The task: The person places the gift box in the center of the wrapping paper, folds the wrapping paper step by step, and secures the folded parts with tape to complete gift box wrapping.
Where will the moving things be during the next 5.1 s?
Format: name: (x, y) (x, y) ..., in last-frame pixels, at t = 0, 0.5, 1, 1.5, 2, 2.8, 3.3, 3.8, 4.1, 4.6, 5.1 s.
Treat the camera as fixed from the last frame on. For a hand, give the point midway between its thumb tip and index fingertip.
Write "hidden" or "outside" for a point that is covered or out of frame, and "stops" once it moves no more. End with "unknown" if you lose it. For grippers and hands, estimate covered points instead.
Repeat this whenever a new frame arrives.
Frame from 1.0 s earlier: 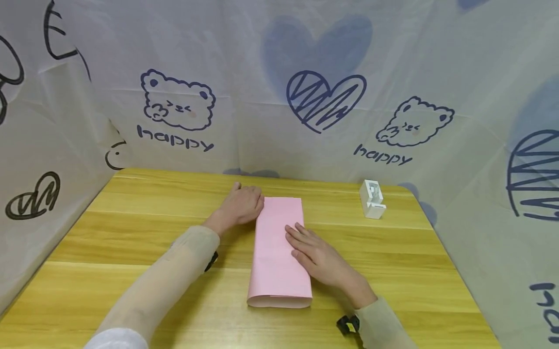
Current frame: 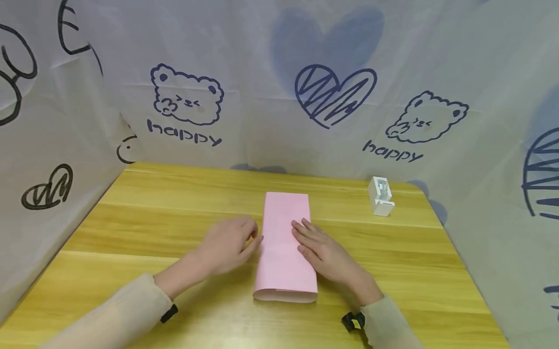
left hand: (257, 236) (260, 272) (261, 265) (264, 259) (256, 271) (255, 286) (273, 230) (285, 226) unknown
right hand: (292, 235) (292, 234) (292, 234) (292, 234) (292, 234) (293, 234) (292, 234) (292, 234) (294, 230) (355, 201) (383, 199)

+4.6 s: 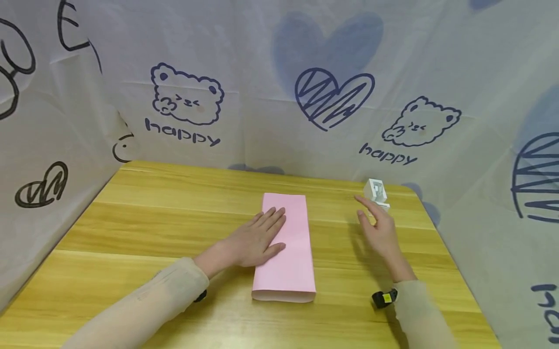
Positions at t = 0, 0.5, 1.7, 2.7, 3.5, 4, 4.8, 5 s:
piece of clear tape: hidden hidden (381, 202) (379, 210) (379, 214) (377, 217) (323, 232) (315, 232)
right hand: (352, 202) (378, 200) (375, 200) (376, 207) (371, 212) (372, 215) (319, 229) (311, 229)

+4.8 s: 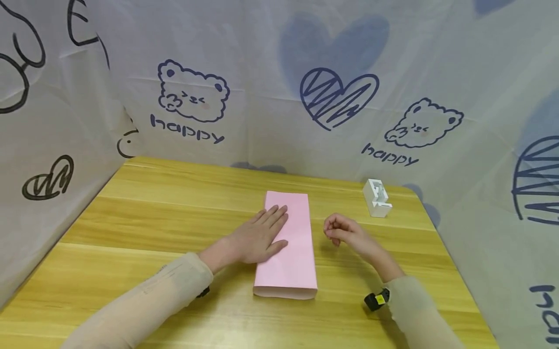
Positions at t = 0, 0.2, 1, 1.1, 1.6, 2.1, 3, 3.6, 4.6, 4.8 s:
piece of clear tape: (325, 231) (317, 231) (309, 230) (309, 230) (308, 230) (310, 231) hidden hidden hidden hidden
right hand: (321, 227) (313, 227) (307, 229) (307, 229) (309, 230) (311, 230) (313, 228) (307, 242) (298, 240) (295, 243)

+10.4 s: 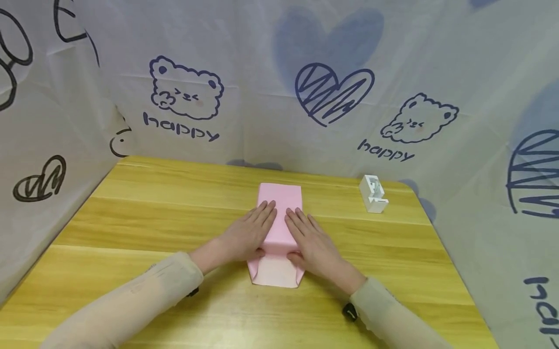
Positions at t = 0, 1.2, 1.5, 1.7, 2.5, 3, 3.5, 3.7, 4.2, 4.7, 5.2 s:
right hand: (285, 233) (290, 231) (303, 243) (303, 253) (301, 256) (302, 262) (301, 264) (299, 265) (300, 275) (295, 265) (300, 257)

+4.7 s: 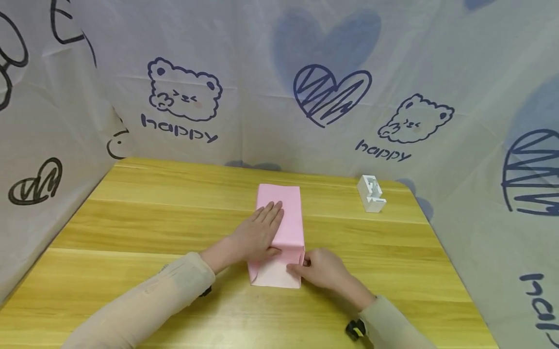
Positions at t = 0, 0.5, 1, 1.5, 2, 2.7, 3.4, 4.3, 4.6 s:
right hand: (295, 265) (299, 257) (298, 256) (301, 255) (296, 232) (283, 229) unknown

